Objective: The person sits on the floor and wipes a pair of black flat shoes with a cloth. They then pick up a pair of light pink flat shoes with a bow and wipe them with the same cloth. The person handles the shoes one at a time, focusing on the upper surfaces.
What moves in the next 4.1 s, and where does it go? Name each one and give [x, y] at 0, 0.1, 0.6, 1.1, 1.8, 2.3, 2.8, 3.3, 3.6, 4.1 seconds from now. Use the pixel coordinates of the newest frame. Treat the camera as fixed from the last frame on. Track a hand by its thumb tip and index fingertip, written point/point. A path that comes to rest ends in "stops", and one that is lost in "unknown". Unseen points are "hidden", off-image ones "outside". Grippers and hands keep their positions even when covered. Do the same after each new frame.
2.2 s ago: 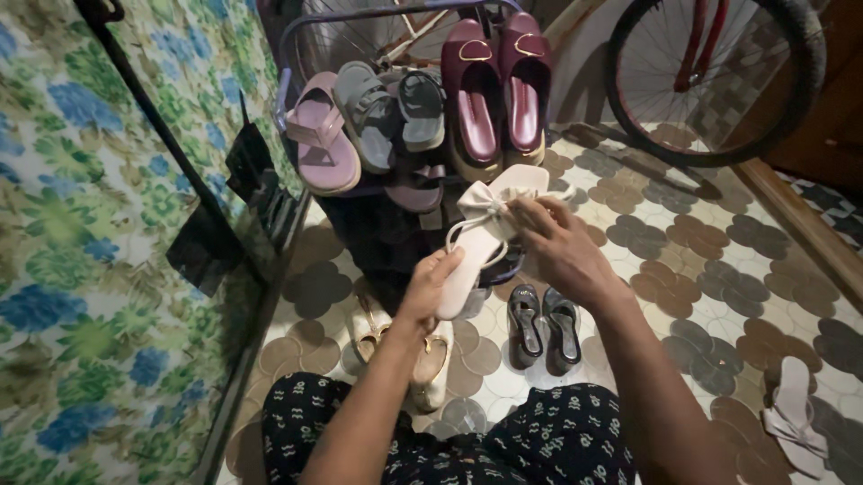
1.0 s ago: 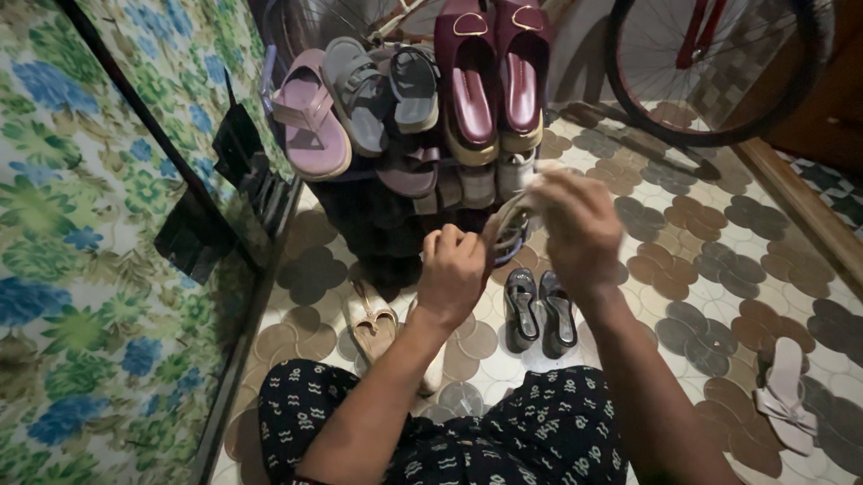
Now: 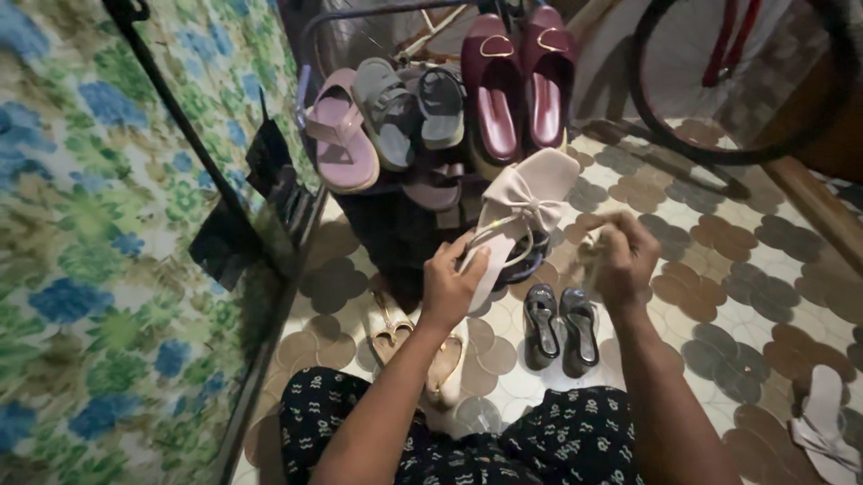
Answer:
light pink bow sandal: [515, 222] [521, 222] [525, 247] [529, 247] [529, 257] [526, 264] [534, 250] [542, 246] [546, 246] [549, 247]
cream wiping cloth: [593, 249] [581, 246] [569, 305] [579, 301] [578, 296] [577, 300] [578, 304] [581, 306] [589, 311] [591, 306]
left hand: [486, 252]/[479, 232] [488, 254]/[483, 239] [502, 273]/[506, 243] [524, 264]/[521, 253] [511, 260]/[506, 252] [507, 261]/[512, 264] [513, 253]/[510, 260] [540, 269]/[539, 256] stops
right hand: [608, 226]/[593, 227] [580, 217]/[578, 209] [542, 253]/[551, 234] [545, 262]/[544, 242] [557, 259]/[558, 250] [552, 265]/[552, 257] [545, 268]/[546, 249] [544, 267]/[547, 242] [550, 275]/[552, 245] [555, 275]/[555, 246]

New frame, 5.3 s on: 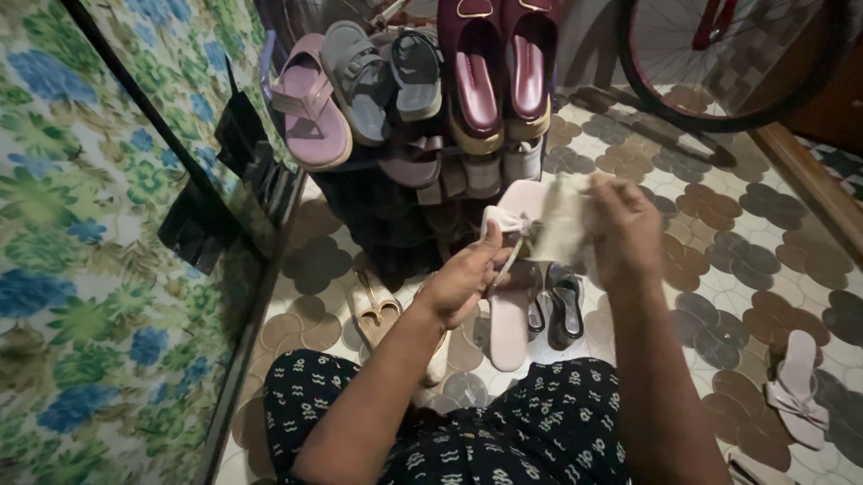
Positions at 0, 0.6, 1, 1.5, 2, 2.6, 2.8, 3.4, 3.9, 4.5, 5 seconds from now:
light pink bow sandal: [512, 269] [503, 259] [494, 256] [475, 237] [494, 220] [467, 245] [475, 229] [454, 220] [450, 232] [468, 242] [467, 219]
cream wiping cloth: [562, 220] [543, 218] [539, 217] [553, 228] [549, 205] [503, 223] [504, 222] [555, 230] [505, 230] [514, 204] [510, 197]
left hand: [493, 220]/[532, 236] [475, 220]/[519, 228] [458, 216]/[505, 226] [417, 213]/[463, 220] [497, 242]/[495, 225] [481, 268]/[507, 251] [486, 255]/[498, 245] [440, 232]/[447, 196] [420, 209]/[438, 200] [452, 227]/[462, 197] [469, 227]/[460, 198]
right hand: [593, 186]/[586, 182] [547, 229]/[549, 214] [550, 221]/[549, 205] [552, 225]/[550, 210] [557, 202]/[555, 187] [504, 248]/[483, 224] [509, 247]/[483, 225] [558, 225]/[543, 206] [509, 228]/[515, 203] [518, 215]/[514, 185] [519, 216]/[513, 199]

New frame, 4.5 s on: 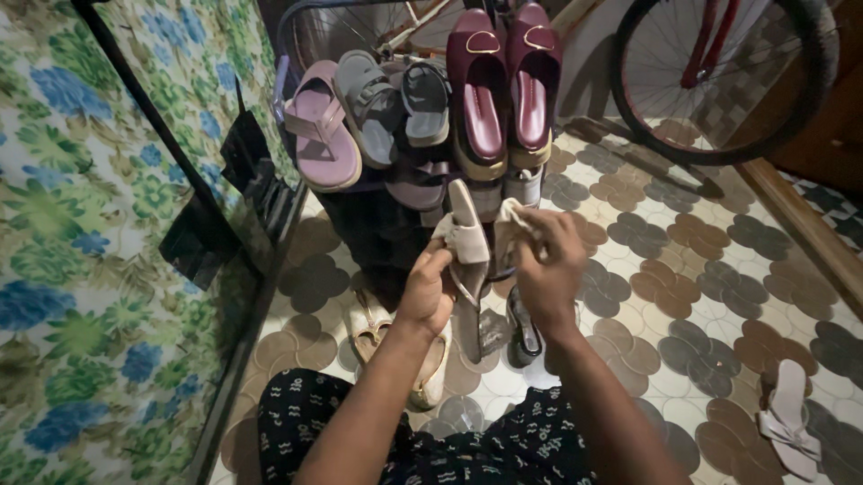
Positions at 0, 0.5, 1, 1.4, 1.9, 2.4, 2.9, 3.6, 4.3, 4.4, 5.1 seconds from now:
light pink bow sandal: [468, 264] [467, 242] [453, 255] [443, 265] [445, 261] [443, 265] [441, 267] [450, 249] [490, 241] [488, 240] [481, 235]
cream wiping cloth: [514, 229] [511, 222] [525, 207] [497, 221] [509, 220] [495, 218] [490, 235] [523, 223] [501, 259] [500, 258] [489, 249]
left hand: [453, 249]/[463, 220] [469, 250]/[460, 221] [470, 275]/[465, 242] [476, 277]/[475, 250] [464, 263]/[456, 241] [481, 277]/[479, 246] [470, 271]/[462, 251] [447, 234]/[448, 220] [478, 237]/[492, 245] [476, 237]/[491, 243] [461, 227]/[475, 244]
right hand: [517, 239]/[515, 211] [519, 240]/[514, 224] [507, 229]/[509, 219] [501, 235]/[493, 220] [516, 246]/[503, 220] [506, 235]/[492, 217] [497, 259]/[483, 232] [552, 240]/[534, 223] [488, 291]/[478, 261] [487, 286]/[480, 259] [439, 326]/[471, 259]

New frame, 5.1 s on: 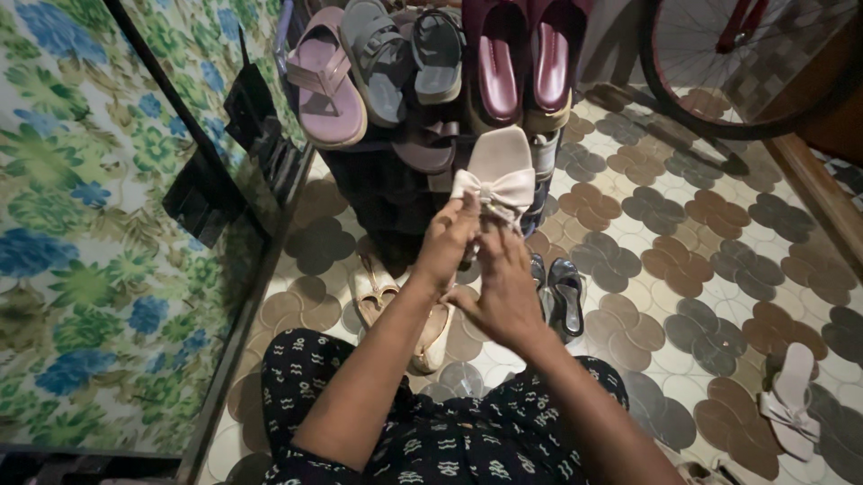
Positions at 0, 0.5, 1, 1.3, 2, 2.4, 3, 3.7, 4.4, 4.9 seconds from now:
light pink bow sandal: [492, 205] [485, 202] [449, 188] [471, 186] [436, 166] [422, 184] [626, 249] [452, 316] stops
light pink bow sandal: [790, 400] [790, 400] [790, 400] [790, 400] [790, 400] [790, 400] [790, 400] [790, 400] [790, 400] [852, 304]
cream wiping cloth: [499, 220] [497, 215] [480, 247] [489, 224] [482, 233] [526, 250] [588, 334] [655, 356] [694, 423] [691, 410]
black sandal: [538, 283] [538, 283] [538, 283] [538, 283] [538, 283] [538, 283] [538, 283] [750, 262] [486, 305] [486, 305]
black sandal: [566, 296] [566, 296] [566, 296] [566, 296] [566, 296] [566, 296] [566, 296] [777, 278] [712, 242] [712, 242]
left hand: [471, 195]/[485, 214] [464, 196]/[474, 220] [447, 191]/[446, 181] [465, 194]/[468, 186] [445, 183]/[420, 153] [428, 179]/[414, 160] [565, 299]/[561, 287] [630, 343]/[622, 312] [715, 397]/[723, 372] [683, 386]/[708, 373]
right hand: [444, 297]/[479, 230] [467, 263]/[474, 235] [485, 280]/[484, 262] [482, 250]/[484, 226] [494, 254]/[489, 234] [531, 259]/[534, 240] [587, 331]/[589, 327] [667, 355]/[667, 359] [717, 394]/[751, 395] [693, 395]/[712, 390]

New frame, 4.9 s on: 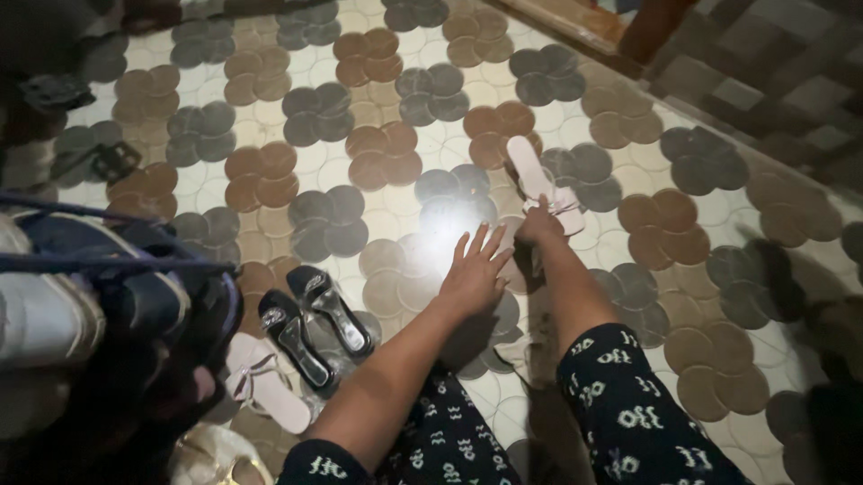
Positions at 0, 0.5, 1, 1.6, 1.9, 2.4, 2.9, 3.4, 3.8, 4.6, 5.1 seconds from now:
light pink bow sandal: [542, 186] [427, 263] hidden hidden hidden hidden outside hidden hidden outside outside
cream wiping cloth: [529, 249] [460, 229] [435, 256] [356, 397] [263, 375] outside outside outside outside outside outside
left hand: [503, 283]/[509, 250] [453, 274]/[445, 239] [392, 273]/[314, 256] [303, 344]/[323, 312] [231, 375]/[259, 362] outside/[194, 450] outside/[181, 445] outside outside outside outside
right hand: [520, 239]/[529, 216] [448, 195]/[441, 190] [456, 193]/[415, 204] [348, 301]/[314, 329] [280, 314]/[262, 296] outside outside outside outside outside outside

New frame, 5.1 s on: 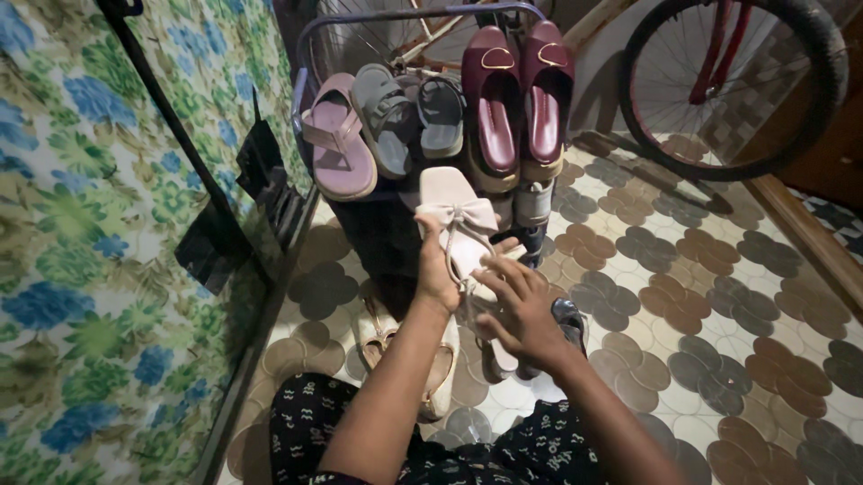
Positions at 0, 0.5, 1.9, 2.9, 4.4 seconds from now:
light pink bow sandal: [462, 240] [473, 245] [487, 244] [501, 275] [489, 267]
cream wiping cloth: [479, 299] [482, 269] [503, 260] [489, 234] [474, 286]
left hand: [415, 217]/[481, 211] [448, 231]/[489, 225] [494, 246]/[476, 234] [503, 286]/[490, 273] [484, 265]/[474, 262]
right hand: [489, 317]/[481, 272] [481, 286]/[474, 251] [504, 285]/[496, 251] [479, 320]/[479, 303] [482, 307]/[479, 290]

